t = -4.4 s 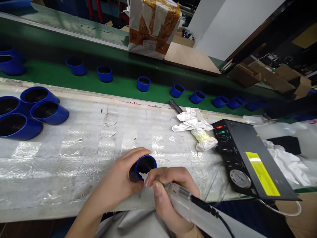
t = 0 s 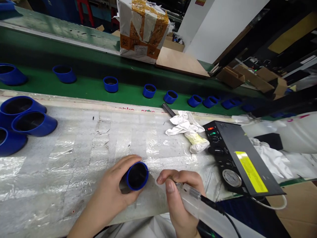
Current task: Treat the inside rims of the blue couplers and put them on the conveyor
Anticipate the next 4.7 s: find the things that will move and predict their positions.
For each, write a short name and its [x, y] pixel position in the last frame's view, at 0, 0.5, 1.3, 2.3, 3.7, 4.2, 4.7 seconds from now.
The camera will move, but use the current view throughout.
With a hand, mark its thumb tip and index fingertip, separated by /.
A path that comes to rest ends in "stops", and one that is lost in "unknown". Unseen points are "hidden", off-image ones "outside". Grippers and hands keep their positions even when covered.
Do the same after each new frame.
clear glue dispenser syringe: [198, 205] [198, 221] [181, 230] [173, 203] hidden hidden [213, 200]
blue coupler: [135, 177] [135, 178] [136, 178] [136, 179] [7, 51] [0, 73] [0, 73]
blue coupler: [111, 84] [111, 84] [111, 84] [111, 84] [111, 84] [86, 74] [134, 161]
left hand: [136, 180]/[142, 161] [137, 181]/[142, 160] [126, 189]/[143, 161] [138, 184]/[143, 161] [45, 73]/[26, 66] [96, 81]/[91, 74] [134, 173]/[139, 148]
right hand: [169, 180]/[174, 183] [168, 192]/[171, 195] [151, 202]/[156, 209] [147, 182]/[153, 184] unknown

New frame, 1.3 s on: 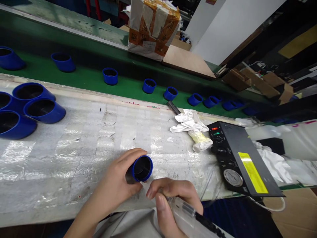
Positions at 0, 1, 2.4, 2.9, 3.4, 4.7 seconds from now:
clear glue dispenser syringe: [188, 217] [183, 191] hidden hidden [221, 190] [203, 189]
blue coupler: [140, 170] [140, 171] [24, 30] [17, 54] stops
blue coupler: [110, 76] [110, 76] [110, 76] [95, 62] [138, 155] [137, 159]
left hand: [130, 180]/[147, 154] [142, 176]/[148, 154] [57, 60]/[38, 52] [103, 73]/[99, 66] [138, 166]/[143, 142] [141, 162]/[146, 145]
right hand: [159, 191]/[163, 197] [156, 171]/[162, 173] unknown

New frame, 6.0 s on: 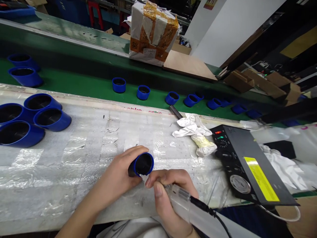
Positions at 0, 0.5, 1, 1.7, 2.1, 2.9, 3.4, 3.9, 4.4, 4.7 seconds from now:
clear glue dispenser syringe: [187, 206] [184, 191] [186, 180] [197, 180] hidden hidden [202, 181] [200, 183] [206, 189] [208, 196]
blue coupler: [142, 165] [142, 166] [142, 165] [143, 165] [81, 86] [68, 75] stops
blue coupler: [119, 85] [119, 85] [119, 85] [119, 85] [119, 85] [144, 138] [151, 162] stops
left hand: [137, 174]/[151, 156] [138, 173]/[149, 154] [141, 171]/[150, 152] [141, 171]/[150, 151] [95, 100]/[86, 87] [134, 149]/[142, 131] [138, 172]/[151, 151] [139, 170]/[152, 152] stops
right hand: [153, 181]/[161, 184] [155, 171]/[161, 172] [162, 161]/[168, 162] [172, 157]/[176, 160] unknown

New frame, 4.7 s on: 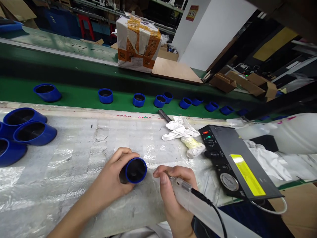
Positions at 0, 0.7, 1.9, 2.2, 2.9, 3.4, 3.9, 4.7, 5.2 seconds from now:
clear glue dispenser syringe: [190, 198] [187, 220] [167, 203] [169, 194] [183, 187] hidden hidden [178, 194] [183, 201]
blue coupler: [134, 171] [133, 172] [129, 170] [128, 169] [122, 161] [44, 91] stops
blue coupler: [105, 96] [105, 96] [105, 96] [105, 96] [105, 96] [105, 96] [131, 157] [123, 168] [127, 169]
left hand: [129, 178]/[142, 160] [130, 176]/[142, 161] [131, 178]/[143, 160] [132, 178]/[143, 161] [121, 168]/[131, 149] [79, 97]/[67, 87] [122, 165]/[137, 147] [127, 179]/[142, 160] [126, 180]/[141, 158]
right hand: [163, 172]/[169, 177] [159, 187]/[163, 195] [139, 178]/[146, 180] [143, 171]/[149, 175] [162, 166]/[167, 161] unknown

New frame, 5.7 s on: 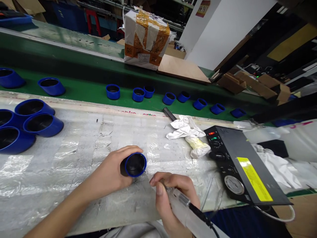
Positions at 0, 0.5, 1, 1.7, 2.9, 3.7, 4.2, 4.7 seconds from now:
clear glue dispenser syringe: [186, 213] [175, 218] [168, 214] [166, 197] [173, 195] [198, 197] [207, 198] [217, 200]
blue coupler: [134, 165] [132, 166] [129, 166] [128, 163] [131, 165] [121, 150] [87, 113] [55, 78]
blue coupler: [113, 92] [113, 92] [113, 92] [113, 92] [113, 92] [113, 92] [113, 92] [144, 155]
left hand: [130, 175]/[144, 154] [130, 175]/[145, 155] [130, 176]/[145, 158] [138, 174]/[145, 160] [137, 174]/[145, 159] [128, 158]/[131, 137] [92, 88]/[82, 80] [134, 162]/[144, 140]
right hand: [158, 181]/[165, 187] [149, 188]/[154, 195] [139, 186]/[146, 191] [140, 172]/[146, 172] [145, 167]/[153, 169] [177, 172]/[183, 171] unknown

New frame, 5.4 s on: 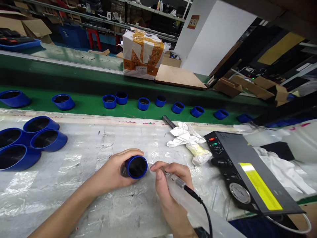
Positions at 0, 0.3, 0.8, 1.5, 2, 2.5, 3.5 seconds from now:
clear glue dispenser syringe: [183, 195] [185, 197] [182, 208] [170, 217] [164, 211] [163, 204] [180, 193]
right hand: [159, 169]/[166, 173] [159, 171]/[165, 175] [157, 179]/[163, 184] [144, 188]/[149, 192] [138, 186]/[144, 190] [138, 179]/[143, 181] [154, 168]/[161, 171]

